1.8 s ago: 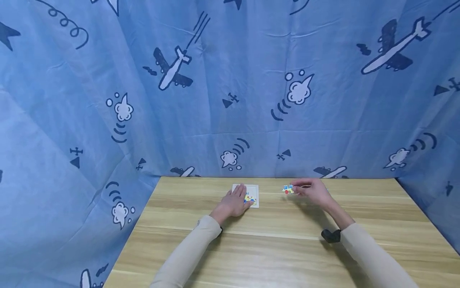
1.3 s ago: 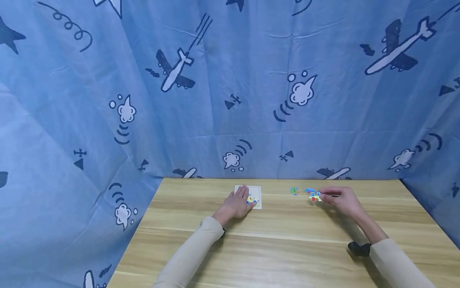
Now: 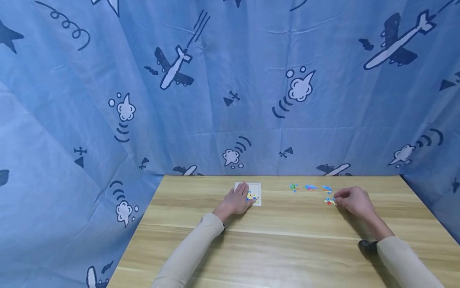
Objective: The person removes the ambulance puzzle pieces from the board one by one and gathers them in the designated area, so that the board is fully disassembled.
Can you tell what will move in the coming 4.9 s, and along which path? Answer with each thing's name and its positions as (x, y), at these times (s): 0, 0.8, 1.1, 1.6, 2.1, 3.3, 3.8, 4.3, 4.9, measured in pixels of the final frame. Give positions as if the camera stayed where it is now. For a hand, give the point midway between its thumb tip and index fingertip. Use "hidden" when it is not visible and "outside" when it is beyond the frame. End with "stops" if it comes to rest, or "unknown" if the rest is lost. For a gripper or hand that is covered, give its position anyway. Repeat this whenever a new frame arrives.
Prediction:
right hand: (343, 199) (340, 195) (328, 187) (297, 182) (270, 184) (256, 192) (255, 193) (255, 192) (257, 187)

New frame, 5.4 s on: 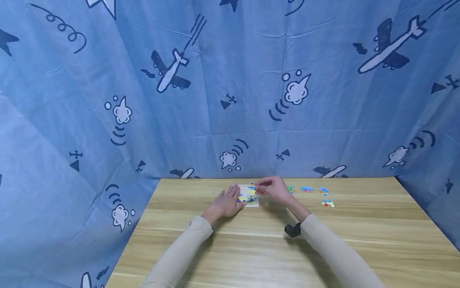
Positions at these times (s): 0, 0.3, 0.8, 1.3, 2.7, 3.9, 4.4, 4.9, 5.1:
yellow puzzle piece with red siren: (252, 190) (265, 188) (287, 190) (304, 196) (310, 201) stops
right hand: (263, 186) (276, 185) (297, 186) (315, 193) (320, 200) (302, 186) (274, 190) (253, 194) (250, 193)

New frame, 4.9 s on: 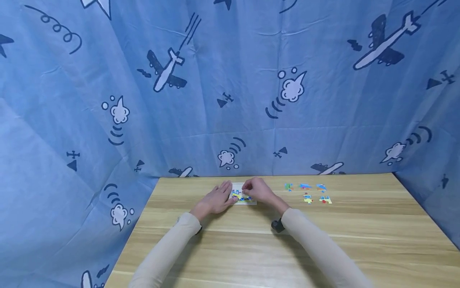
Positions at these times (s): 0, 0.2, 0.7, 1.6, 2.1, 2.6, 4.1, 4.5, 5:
puzzle piece with blue windshield: (236, 192) (236, 192) (235, 192) (235, 191) (235, 191) (238, 191) (290, 195) (292, 197) (293, 199)
right hand: (251, 192) (248, 191) (245, 192) (246, 191) (246, 190) (248, 188) (301, 192) stops

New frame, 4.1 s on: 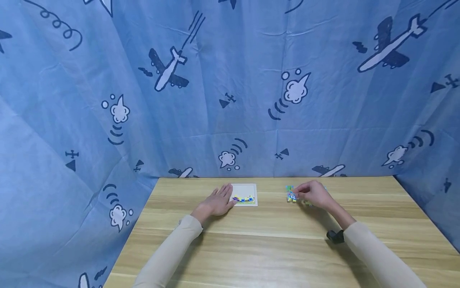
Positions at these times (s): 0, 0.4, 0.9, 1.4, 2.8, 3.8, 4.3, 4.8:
left hand: (241, 193) (242, 193) (242, 193) (241, 193) (251, 202) (255, 208) (255, 208) unknown
right hand: (303, 194) (304, 197) (303, 197) (303, 197) (263, 195) (258, 201) (259, 200) (262, 198)

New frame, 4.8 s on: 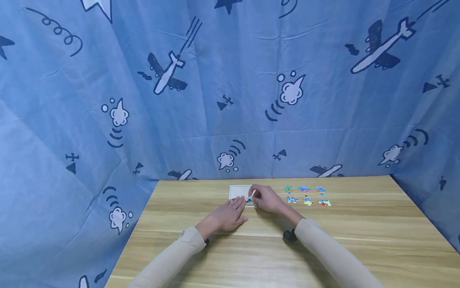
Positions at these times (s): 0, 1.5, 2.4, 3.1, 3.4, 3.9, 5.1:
corner puzzle piece with blue wheel: (252, 197) (305, 192) (331, 211) (331, 212) (330, 212) (330, 214) hidden
right hand: (260, 198) (316, 191) (343, 210) (342, 211) (342, 212) (341, 212) (291, 186)

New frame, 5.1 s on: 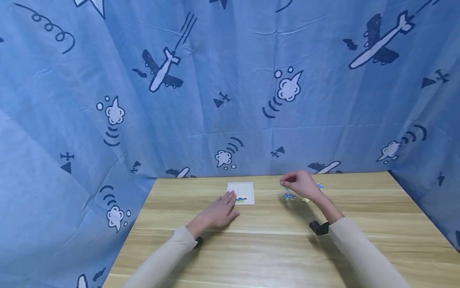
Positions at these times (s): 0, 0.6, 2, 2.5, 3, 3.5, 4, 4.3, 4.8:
yellow edge puzzle piece with blue stripe: (242, 199) (242, 199) (239, 199) (240, 200) (240, 196) (247, 193) (264, 187) (277, 188) (297, 202)
right hand: (288, 183) (260, 189) (251, 200) (252, 198) (251, 193) (259, 191) (277, 186) (290, 187) (310, 201)

